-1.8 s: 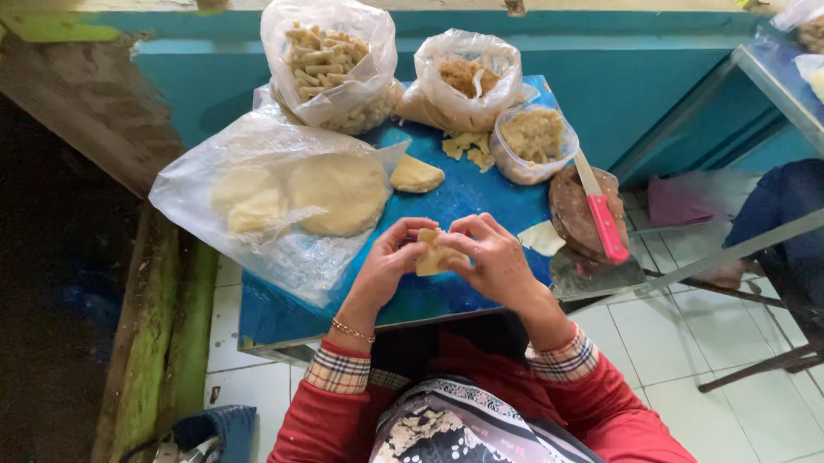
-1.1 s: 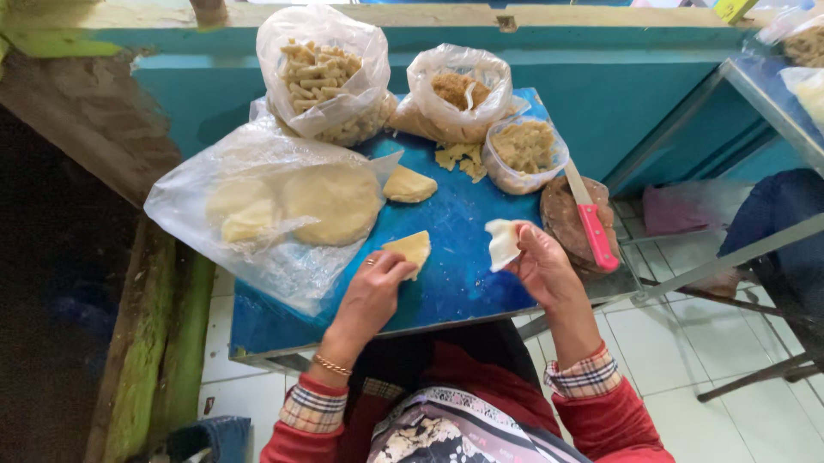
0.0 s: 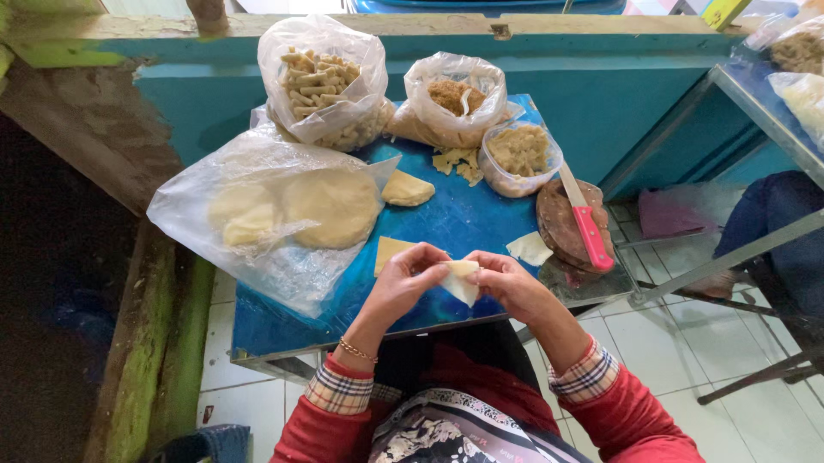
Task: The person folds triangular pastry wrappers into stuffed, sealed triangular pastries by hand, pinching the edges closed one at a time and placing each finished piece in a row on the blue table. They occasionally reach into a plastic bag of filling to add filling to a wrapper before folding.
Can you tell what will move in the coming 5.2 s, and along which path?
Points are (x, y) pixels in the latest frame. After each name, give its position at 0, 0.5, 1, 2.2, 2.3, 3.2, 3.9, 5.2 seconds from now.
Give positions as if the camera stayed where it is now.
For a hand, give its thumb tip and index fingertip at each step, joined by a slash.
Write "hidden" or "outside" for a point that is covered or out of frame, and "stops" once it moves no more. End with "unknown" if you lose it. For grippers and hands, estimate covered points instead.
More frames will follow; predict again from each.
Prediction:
stack of yellow triangular pastry wrappers: (393, 255) (393, 255) (393, 255) (408, 264) (411, 265) (413, 265) (416, 266) (422, 276)
thin pale triangular pastry wrapper: (460, 280) (456, 276) (460, 228) stops
left hand: (446, 268)/(448, 263) (441, 273)/(444, 291) (394, 274)/(391, 275) (396, 263)/(397, 256) (404, 266)/(401, 258) (407, 268)/(405, 259) (417, 276)/(414, 264) (422, 282)/(419, 278)
right hand: (473, 275)/(460, 272) (473, 268)/(464, 271) (462, 258)/(466, 243) (420, 268)/(416, 265) (423, 267)/(417, 267) (425, 277)/(422, 271) (428, 274)/(427, 274) (436, 274)/(433, 276)

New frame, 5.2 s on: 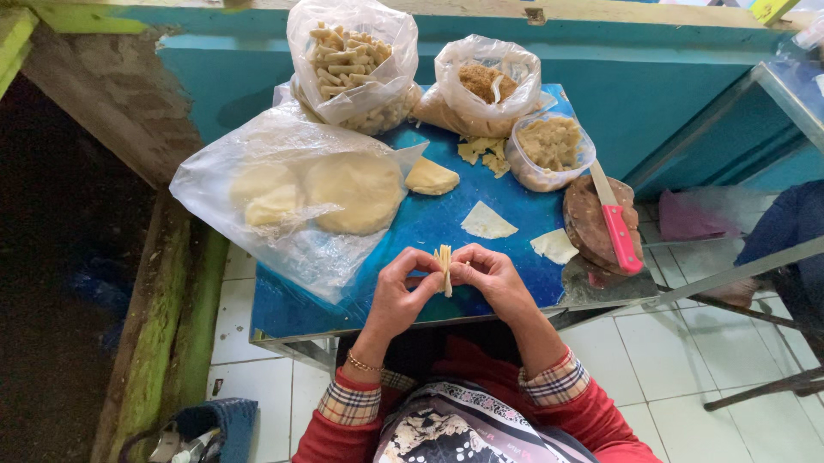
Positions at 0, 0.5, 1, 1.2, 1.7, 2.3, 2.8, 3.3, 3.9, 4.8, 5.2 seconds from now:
thin pale triangular pastry wrapper: hidden hidden hidden hidden (450, 262) (455, 275) (448, 269) (450, 274) (451, 280) (464, 264) (462, 263)
right hand: (455, 266)/(452, 267) (453, 274)/(452, 275) (457, 255)/(450, 266) (455, 257)/(450, 265) (464, 257)/(457, 259) (472, 253)/(465, 256) (454, 272)/(456, 270) (455, 275)/(456, 274) (455, 273)/(455, 273) (483, 255)/(476, 250) (474, 252)/(468, 247)

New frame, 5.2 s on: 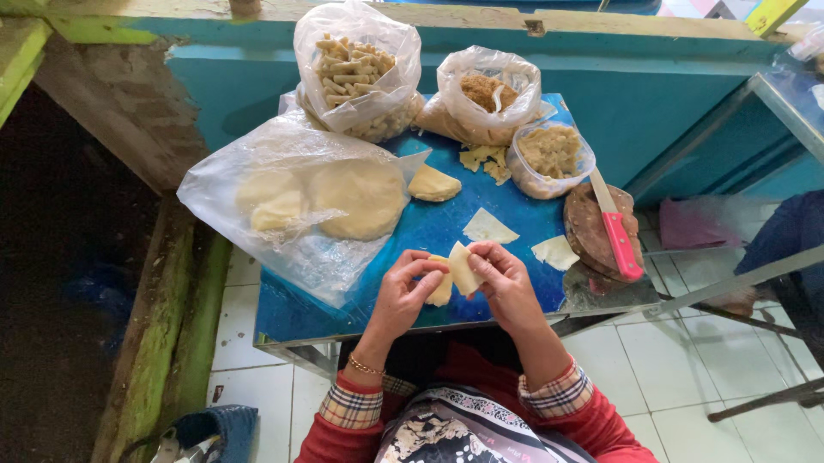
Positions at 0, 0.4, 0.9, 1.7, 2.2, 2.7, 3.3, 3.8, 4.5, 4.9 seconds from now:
stack of yellow triangular pastry wrappers: (439, 283) (440, 297) (440, 296) (442, 294) (429, 294) (428, 291) (435, 292) (433, 291) (438, 294) (432, 311)
thin pale triangular pastry wrapper: (463, 269) (459, 270) (460, 268) (469, 272) (506, 257) (530, 231) (506, 230) (493, 234) stops
thin pale triangular pastry wrapper: hidden hidden hidden hidden (455, 272) (436, 277) (443, 278) (443, 278) (449, 281) (454, 304)
left hand: (439, 274)/(447, 270) (443, 284)/(440, 289) (443, 287)/(441, 288) (447, 290)/(443, 287) (429, 285)/(427, 287) (423, 283)/(424, 284) (433, 285)/(432, 285) (433, 284)/(432, 284) (436, 290)/(433, 291) (444, 297)/(444, 294)
right hand: (476, 258)/(469, 253) (477, 254)/(469, 251) (473, 254)/(469, 248) (487, 258)/(481, 257) (536, 245)/(527, 243) (540, 224)/(541, 223) (510, 245)/(519, 239) (497, 239)/(500, 235) (491, 258)/(488, 249) (466, 279)/(455, 273)

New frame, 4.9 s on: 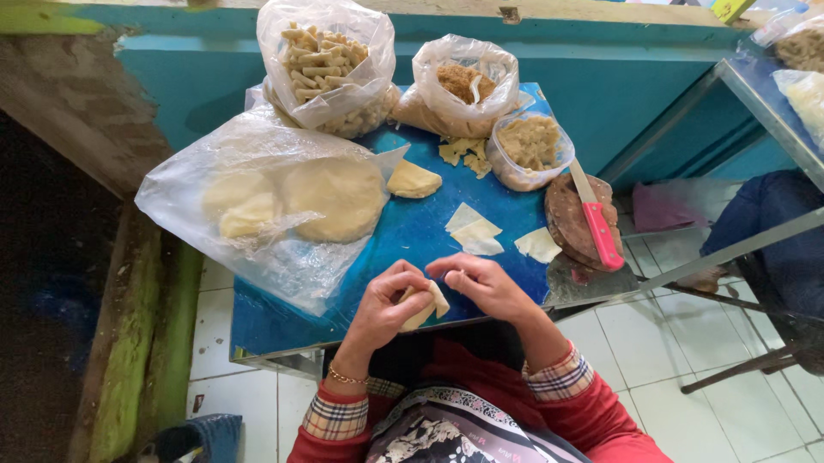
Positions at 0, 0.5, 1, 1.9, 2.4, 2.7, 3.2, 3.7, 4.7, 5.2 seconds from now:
stack of yellow triangular pastry wrappers: (417, 310) (408, 340) (411, 323) (416, 322) (444, 327) (444, 328) (431, 318) (425, 318) (427, 332) (413, 325)
thin pale triangular pastry wrapper: (439, 301) (446, 321) (465, 288) (468, 255) (466, 259) (466, 260) (463, 260) (495, 267) (451, 277) (451, 277)
left hand: (429, 296)/(429, 292) (432, 317)/(435, 316) (430, 297)/(433, 292) (436, 296)/(435, 293) (453, 284)/(446, 274) (452, 287)/(449, 274) (438, 280)/(440, 274) (432, 279)/(435, 279) (443, 292)/(418, 288) (424, 283)/(412, 287)
right hand: (451, 276)/(439, 269) (441, 298)/(422, 289) (476, 279)/(472, 272) (484, 224)/(482, 219) (470, 221)/(471, 218) (478, 233)/(472, 225) (468, 272)/(471, 262) (516, 260)/(512, 258) (481, 257)/(484, 251) (497, 228)/(494, 227)

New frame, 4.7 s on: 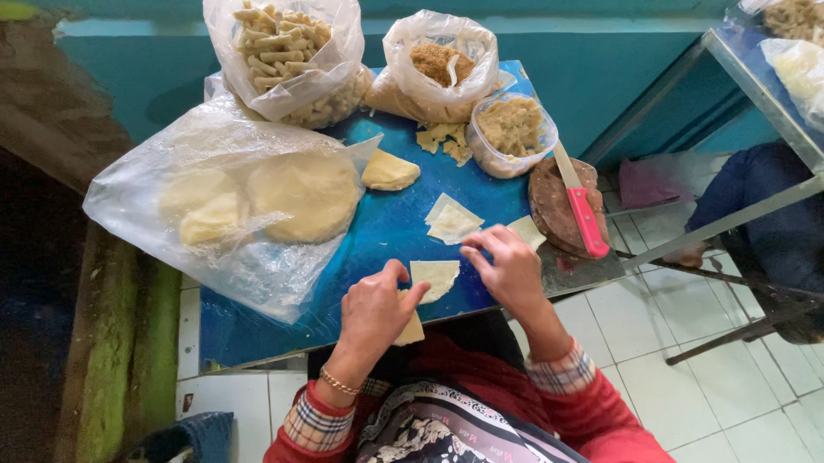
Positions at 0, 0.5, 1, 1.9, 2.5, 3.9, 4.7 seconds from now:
stack of yellow triangular pastry wrappers: (411, 328) (395, 322) (396, 324) (397, 325) hidden (426, 372) hidden
thin pale triangular pastry wrapper: (444, 210) (444, 210) (444, 210) (444, 210) (444, 210) (455, 312) (450, 305)
thin pale triangular pastry wrapper: (455, 225) (468, 229) (450, 241) (459, 277) (438, 292) (439, 285) (439, 285)
left hand: (425, 286)/(400, 283) (405, 279)/(393, 283) (403, 280)/(393, 286) (405, 282)/(394, 289) (426, 324)/(424, 305) (439, 324)/(444, 318) (432, 330)/(427, 326)
right hand: (464, 249)/(467, 242) (480, 217)/(477, 216) (464, 232)/(475, 230) (478, 253)/(467, 259) (456, 281)/(458, 277) (481, 308)/(472, 306) (469, 301)/(476, 302)

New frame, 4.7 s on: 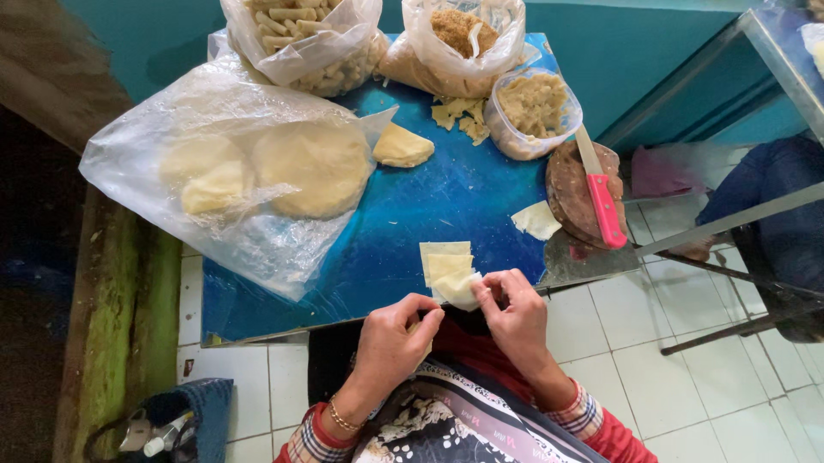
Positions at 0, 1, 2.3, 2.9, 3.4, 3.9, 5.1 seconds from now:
stack of yellow triangular pastry wrappers: hidden hidden hidden (411, 257) (411, 257) (411, 257) (425, 275)
thin pale triangular pastry wrapper: (460, 289) (464, 291) (454, 195) (448, 195) (448, 196) (451, 200) (456, 192)
thin pale triangular pastry wrapper: (449, 268) (449, 268) (445, 184) (447, 186) (447, 187) (450, 192) (447, 201)
thin pale triangular pastry wrapper: (442, 252) (442, 252) (439, 178) (442, 178) (443, 178) (446, 183) (434, 213)
left hand: (438, 313)/(433, 309) (446, 313)/(443, 288) (435, 204)/(436, 203) (425, 205)/(430, 201) (427, 206)/(428, 193) (428, 204)/(426, 192) (415, 279)/(417, 253)
right hand: (476, 285)/(483, 286) (463, 281)/(462, 274) (448, 181)/(456, 156) (469, 200)/(468, 191) (480, 196)/(473, 191) (479, 205)/(473, 194) (439, 288)/(437, 273)

